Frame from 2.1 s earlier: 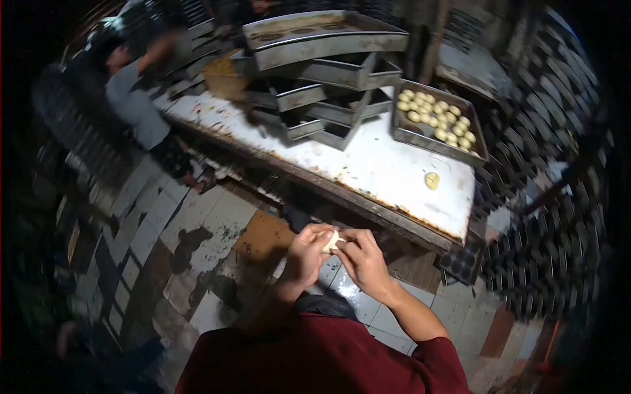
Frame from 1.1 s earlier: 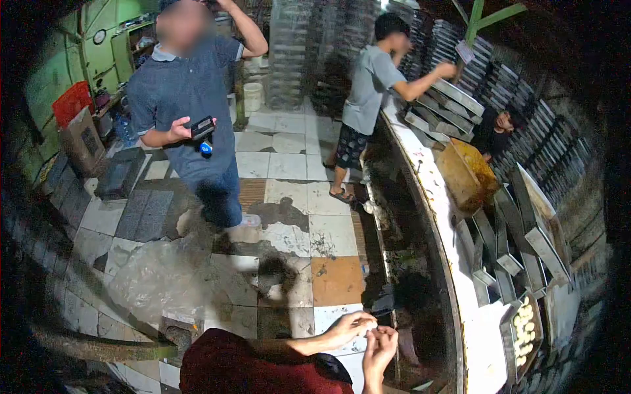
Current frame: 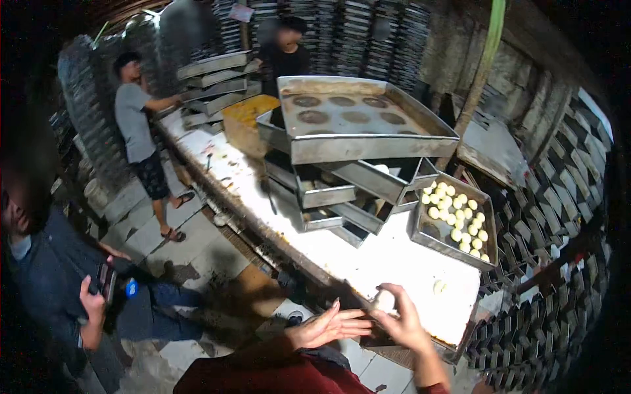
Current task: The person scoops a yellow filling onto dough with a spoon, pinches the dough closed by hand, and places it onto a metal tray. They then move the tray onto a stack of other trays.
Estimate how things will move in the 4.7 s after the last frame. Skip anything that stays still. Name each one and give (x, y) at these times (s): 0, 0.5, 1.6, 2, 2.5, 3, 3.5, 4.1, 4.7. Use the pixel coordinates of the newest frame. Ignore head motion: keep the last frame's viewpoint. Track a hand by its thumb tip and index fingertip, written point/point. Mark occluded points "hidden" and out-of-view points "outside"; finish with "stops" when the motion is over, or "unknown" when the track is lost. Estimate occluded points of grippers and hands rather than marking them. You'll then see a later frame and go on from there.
pale dough bun: (385, 301) hidden (324, 128) stops
pale dough bun: hidden hidden hidden hidden (247, 368) (222, 336) (238, 298) (220, 183) (199, 183)
left hand: (337, 300)/(366, 312) (308, 244)/(324, 252) (362, 295)/(369, 300) (336, 318)/(348, 318) (246, 365)/(253, 360) (224, 340)/(223, 330) (245, 305)/(238, 296) (214, 192)/(221, 184) (197, 183)/(202, 185)
right hand: (373, 314)/(383, 289) (317, 70)/(329, 65) (462, 229)/(463, 227) (444, 233)/(448, 226) outside/(255, 384) (252, 280)/(257, 285) (267, 204)/(271, 201) (239, 125)/(239, 123) (260, 122)/(261, 125)

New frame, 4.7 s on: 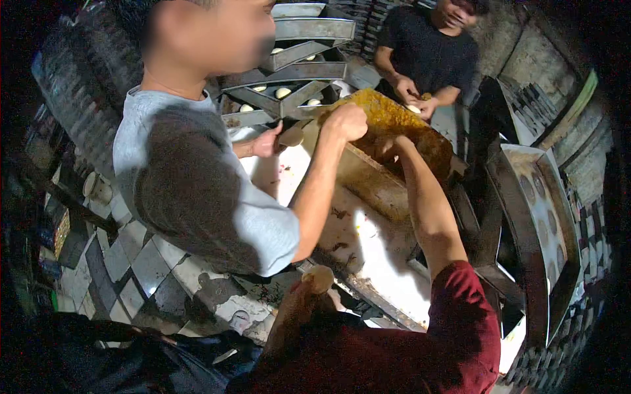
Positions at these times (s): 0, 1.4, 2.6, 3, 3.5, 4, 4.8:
pale dough bun: (317, 279) (380, 370) outside outside outside outside (514, 350)
left hand: (319, 286)/(319, 278) outside/(383, 373) outside outside outside outside (508, 359)/(510, 356)
right hand: (383, 149)/(382, 150) (430, 329)/(432, 324) outside outside outside outside (520, 358)/(526, 348)

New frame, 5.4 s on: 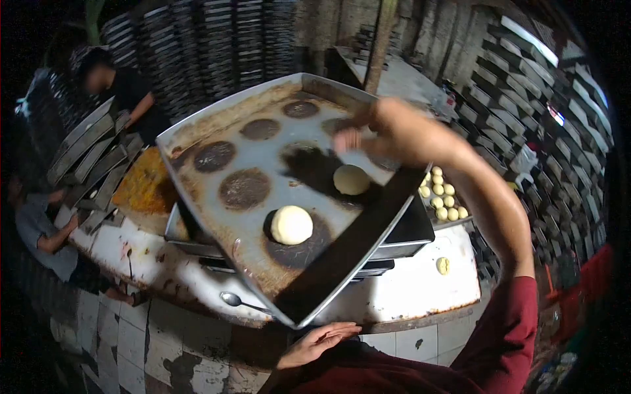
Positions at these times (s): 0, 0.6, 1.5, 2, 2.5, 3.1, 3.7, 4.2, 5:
pale dough bun: hidden hidden hidden outside (188, 334) (140, 315) (133, 263) (159, 299) outside
metal spoon: (244, 303) (244, 303) (244, 303) (244, 303) (186, 306) (164, 271) (145, 229) (226, 293) (249, 300)
left hand: (340, 336)/(354, 323) (387, 308)/(393, 305) (337, 393)/(347, 378) outside/(232, 391) (192, 339)/(185, 327) (140, 318)/(138, 307) (124, 264)/(136, 259) (145, 306)/(154, 284) (289, 393)/(298, 381)
right hand: (343, 141)/(350, 136) (452, 148)/(454, 149) outside (239, 347)/(244, 346) (193, 311)/(192, 307) (178, 203)/(182, 205) (143, 238)/(147, 237) (237, 306)/(233, 299) outside

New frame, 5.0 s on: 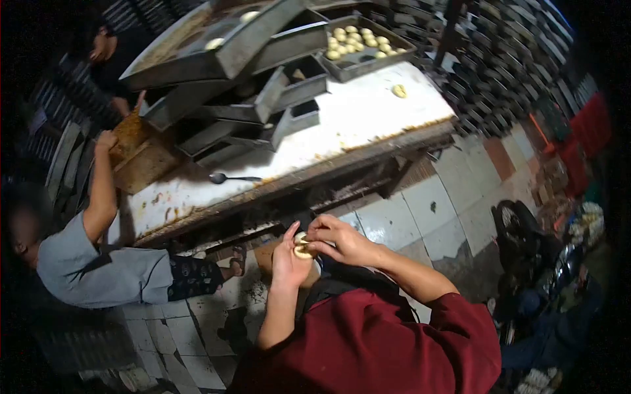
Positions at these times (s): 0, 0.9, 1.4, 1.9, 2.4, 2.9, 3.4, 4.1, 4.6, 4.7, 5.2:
pale dough bun: (304, 245) (467, 215) (425, 178) (396, 130) (382, 103) outside (282, 1) stops
pale dough bun: hidden hidden hidden hidden hidden hidden hidden hidden (310, 265) (305, 286) (226, 245)
left hand: (295, 238)/(299, 221) (476, 213)/(475, 198) (438, 173)/(434, 155) (403, 118)/(399, 109) (376, 94)/(374, 92) (344, 109)/(355, 106) (322, 103)/(339, 107) (361, 123)/(365, 127) (318, 264)/(313, 255) (304, 283)/(298, 276) (224, 246)/(221, 239)
right hand: (313, 247)/(309, 239) (484, 213)/(483, 206) (440, 168)/(440, 165) (406, 120)/(404, 120) (393, 92)/(390, 89) outside outside (352, 40)/(358, 41) (338, 253)/(327, 255) (299, 272)/(290, 270) (236, 180)/(234, 173)

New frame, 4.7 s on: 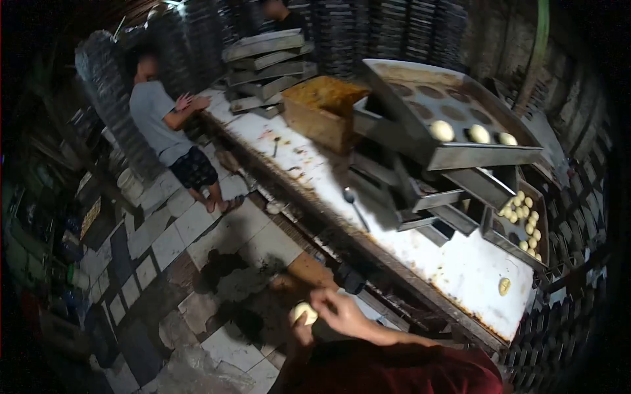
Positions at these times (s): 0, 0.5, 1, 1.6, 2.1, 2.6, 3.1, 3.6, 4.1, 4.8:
pale dough bun: (304, 314) (303, 235) (296, 150) (277, 145) (289, 116) (279, 125) (261, 188) (254, 248) (369, 339) (448, 338)
metal spoon: (355, 206) (352, 202) (316, 101) (318, 99) (320, 98) (319, 160) (336, 180) stops
left hand: (306, 313)/(309, 305) (301, 235)/(305, 229) (290, 157)/(295, 147) (272, 150)/(277, 145) (281, 111)/(292, 116) (269, 127)/(280, 123) (252, 184)/(261, 171) (253, 248)/(264, 243) (358, 329)/(371, 324) (452, 320)/(454, 324)
right hand: (317, 307)/(314, 299) (356, 212)/(361, 207) (317, 105)/(315, 99) (334, 123)/(338, 123) (320, 94)/(322, 93) (323, 164)/(323, 162) (266, 174)/(266, 179) (253, 253)/(255, 243) (379, 365)/(397, 354) (446, 363)/(454, 355)

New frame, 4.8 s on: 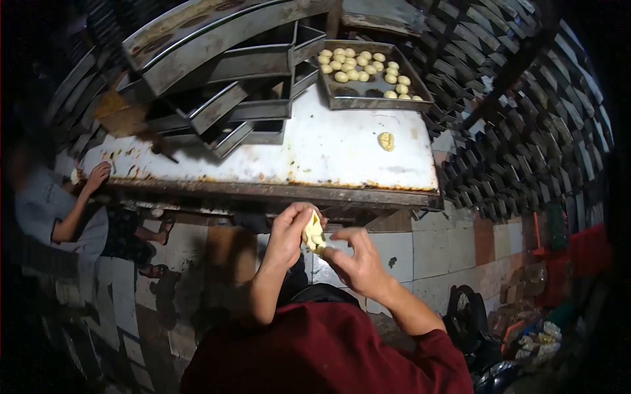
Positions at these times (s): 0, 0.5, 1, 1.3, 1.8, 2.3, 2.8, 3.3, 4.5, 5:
pale dough bun: (314, 232) (333, 186) (380, 189) (378, 210) (318, 291) (264, 317) (269, 242) (270, 207) (214, 227) (269, 185)
left hand: (307, 210)/(315, 212) (326, 182)/(337, 162) (372, 186)/(374, 175) (381, 219)/(377, 203) (316, 289)/(304, 268) (263, 311)/(259, 297) (269, 251)/(264, 234) (272, 214)/(266, 201) (217, 228)/(215, 218) (267, 184)/(267, 178)
right hand: (333, 259)/(332, 248) (345, 186)/(347, 178) (388, 195)/(389, 187) (390, 214)/(390, 198) (325, 276)/(319, 272) (279, 333)/(275, 325) (287, 256)/(276, 247) (281, 211)/(279, 195) (219, 235)/(220, 224) (284, 186)/(274, 181)

